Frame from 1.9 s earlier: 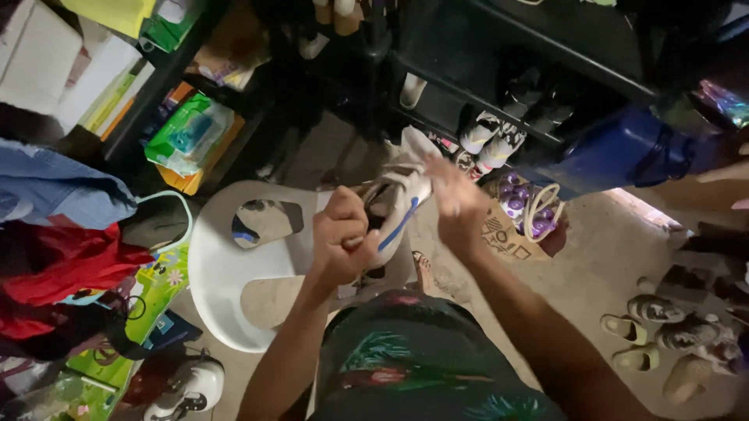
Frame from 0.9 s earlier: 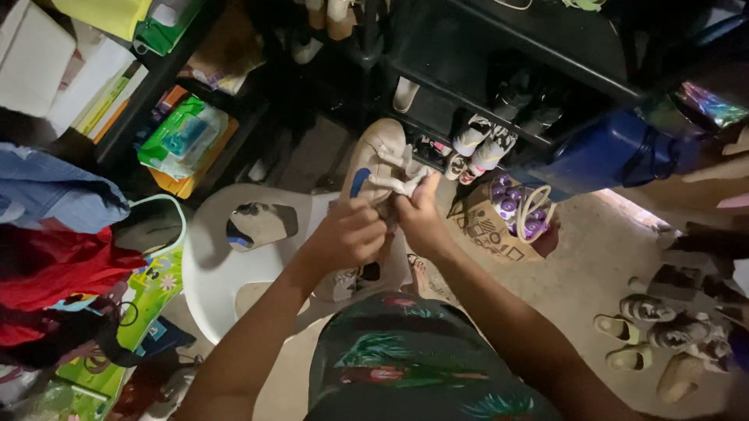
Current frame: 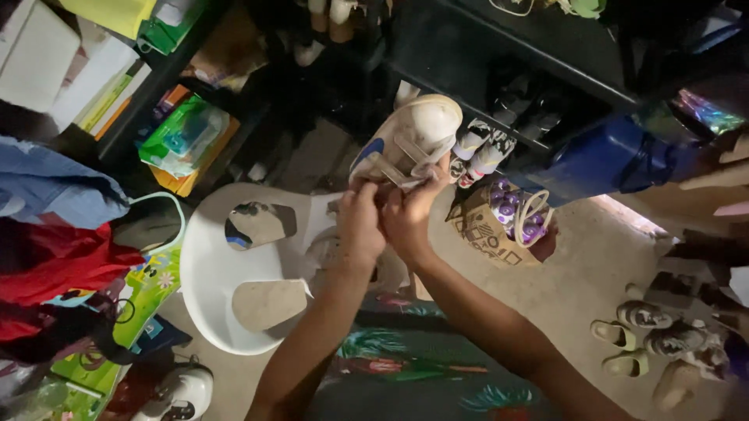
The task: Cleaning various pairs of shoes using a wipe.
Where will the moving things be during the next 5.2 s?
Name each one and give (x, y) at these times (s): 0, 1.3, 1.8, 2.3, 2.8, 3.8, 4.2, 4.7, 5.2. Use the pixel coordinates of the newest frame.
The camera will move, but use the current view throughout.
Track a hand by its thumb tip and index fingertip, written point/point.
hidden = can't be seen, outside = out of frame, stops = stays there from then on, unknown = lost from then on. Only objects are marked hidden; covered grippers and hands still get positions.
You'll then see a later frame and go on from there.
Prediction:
white sneaker with blue swoosh: (406, 145) (381, 155) (363, 158) (357, 157) (378, 156) (370, 170) (372, 178) (383, 161) (412, 161)
white wipe: (426, 171) (399, 179) (385, 159) (387, 167) (394, 176) (433, 128) (410, 146) (453, 161) (426, 210)
left hand: (376, 183)/(379, 172) (359, 195)/(369, 186) (346, 191)/(363, 173) (343, 191)/(363, 178) (347, 186)/(376, 170) (361, 193)/(380, 172) (375, 207)/(385, 182) (309, 179)/(365, 166) (374, 205)/(380, 190)
right hand: (402, 188)/(432, 158) (406, 188)/(404, 164) (372, 206)/(364, 185) (363, 209)/(367, 192) (368, 216)/(371, 206) (418, 155)/(416, 139) (414, 175)/(402, 162) (430, 173)/(472, 128) (411, 212)/(449, 179)

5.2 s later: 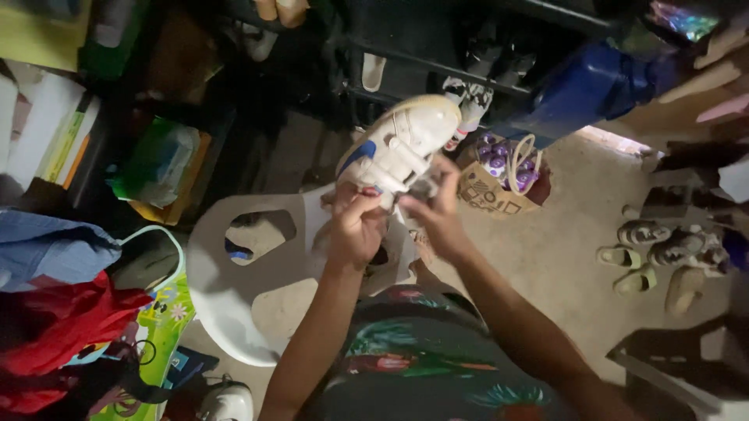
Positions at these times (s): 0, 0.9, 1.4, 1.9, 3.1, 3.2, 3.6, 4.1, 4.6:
white sneaker with blue swoosh: (398, 143) (382, 154) (395, 134) (392, 129) (391, 128) (390, 131) (413, 129) (409, 129) (390, 132)
white wipe: (421, 189) (407, 172) (420, 192) (435, 181) (426, 180) (422, 185) (455, 163) (424, 164) (429, 136)
left hand: (367, 197)/(370, 180) (380, 179)/(384, 179) (358, 172)/(371, 172) (366, 168)/(364, 158) (384, 171)/(373, 160) (378, 174)/(369, 158) (387, 184)/(383, 153) (391, 188)/(389, 164) (399, 183)/(394, 158)
right hand: (406, 195)/(438, 152) (409, 180)/(395, 158) (433, 199)/(432, 191) (431, 200)/(430, 190) (416, 179)/(416, 165) (415, 181)/(415, 167) (433, 168)/(421, 156) (422, 185)/(417, 164) (411, 175)/(414, 157)

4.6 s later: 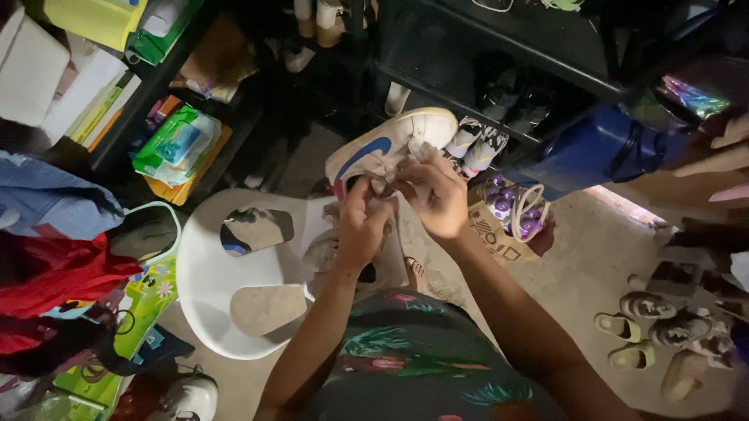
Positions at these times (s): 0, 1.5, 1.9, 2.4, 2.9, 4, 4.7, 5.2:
white sneaker with blue swoosh: (389, 147) (366, 156) (375, 158) (376, 142) (369, 147) stops
white wipe: (421, 156) (387, 184) (394, 190) (385, 178) (388, 178) (405, 146) (405, 151) (406, 167)
left hand: (390, 195)/(388, 171) (356, 187)/(356, 173) (372, 191)/(362, 171) (370, 186)/(373, 181) (367, 187)/(366, 174) (371, 179)/(359, 184) (374, 178)/(358, 169) (379, 184)/(349, 158)
right hand: (400, 189)/(404, 172) (390, 206)/(375, 169) (392, 200)/(387, 183) (386, 208)/(396, 164) (393, 193)/(383, 168) (403, 164)/(402, 144) (402, 181)/(415, 141) (401, 189)/(439, 114)

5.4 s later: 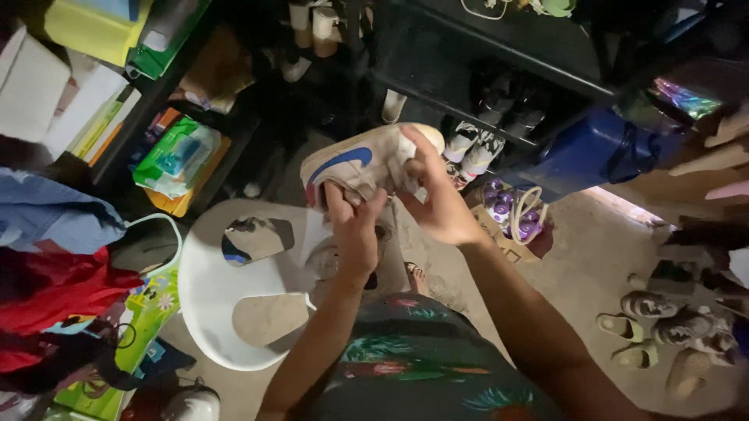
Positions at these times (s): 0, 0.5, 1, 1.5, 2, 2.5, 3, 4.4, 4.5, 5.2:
white sneaker with blue swoosh: (365, 163) (377, 157) (360, 167) (358, 180) (342, 182) (387, 171) (342, 143) (304, 231) (302, 243) (300, 216)
white wipe: (412, 171) (448, 144) (402, 130) (407, 139) (366, 160) (335, 167) (444, 191) hidden hidden hidden
left hand: (378, 191)/(353, 166) (356, 184)/(357, 192) (360, 184)/(361, 192) (384, 199)/(373, 202) (383, 202)/(369, 201) (395, 214)/(387, 194) (322, 177)/(320, 179) (298, 242)/(303, 234) (298, 248)/(302, 240) (309, 266)/(311, 262)
right hand: (401, 199)/(411, 124) (462, 148)/(470, 130) (422, 154)/(411, 142) (433, 147)/(421, 129) (387, 200)/(372, 182) (354, 202)/(335, 187) (444, 194)/(437, 186) (403, 247)/(400, 241) (403, 258)/(401, 253) (412, 255)/(410, 245)

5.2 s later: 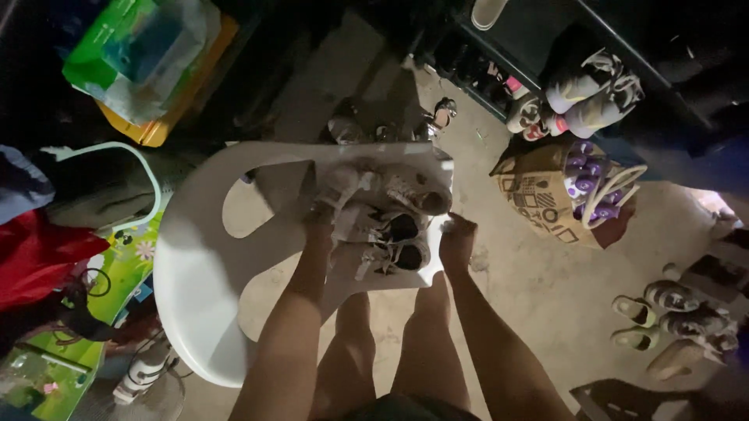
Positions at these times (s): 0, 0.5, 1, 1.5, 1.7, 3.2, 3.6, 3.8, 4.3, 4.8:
white sneaker with blue swoosh: (335, 193) (358, 182) (358, 182) (358, 182) (358, 182) (324, 182) (336, 177) (333, 171) (292, 202) (298, 206)
white plastic chair: (281, 240) (292, 227) (264, 246) (259, 270) (267, 283) (256, 227) stops
white laced sneaker with black lining: (384, 258) (384, 258) (384, 258) (384, 258) (384, 258) (389, 232) (384, 238) (381, 242) (387, 240) (370, 223)
left hand: (326, 223)/(329, 216) (260, 251)/(262, 251) (119, 303)/(106, 319) (100, 316)/(86, 320) (115, 331)/(103, 327) (302, 231)/(300, 208) (319, 214)/(312, 205) (317, 203)/(310, 209) (283, 223)/(281, 234) (313, 225)/(311, 232)
right hand: (448, 224)/(448, 211) (464, 230)/(462, 219) (444, 219)/(443, 209) (438, 213)/(437, 198) (430, 209)/(428, 195) (415, 227)/(408, 222) (411, 256)/(410, 252) (394, 276)/(402, 273) (405, 252)/(407, 248) (405, 202)/(384, 177)

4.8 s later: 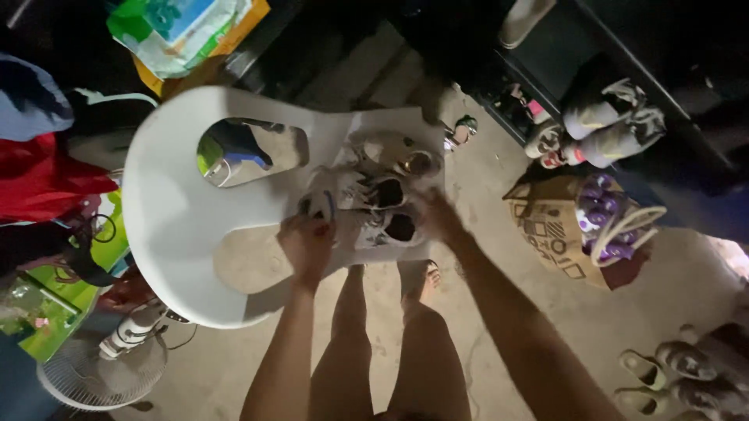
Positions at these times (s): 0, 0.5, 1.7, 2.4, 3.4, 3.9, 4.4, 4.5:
white sneaker with blue swoosh: (318, 201) (343, 180) (354, 193) (354, 193) (354, 193) (354, 193) hidden hidden
white wipe: hidden hidden hidden (703, 157) (580, 142) (488, 191) (419, 208) (402, 206)
pale pink ankle boot: (396, 156) (418, 169) (468, 214) (463, 147) (434, 175) (426, 171) (436, 158) (439, 153)
left hand: (330, 224)/(326, 230) (362, 216)/(346, 213) (461, 236)/(459, 246) (453, 196)/(433, 157) (456, 213)/(469, 203) (450, 235)/(451, 244) (430, 227)/(446, 220) (418, 222)/(439, 205)
right hand: (422, 215)/(405, 188) (433, 207)/(440, 194) (464, 319)/(444, 296) (602, 222)/(639, 221) (554, 210)/(544, 177) (505, 242)/(479, 219) (431, 235)/(438, 206) (428, 253)/(426, 227)

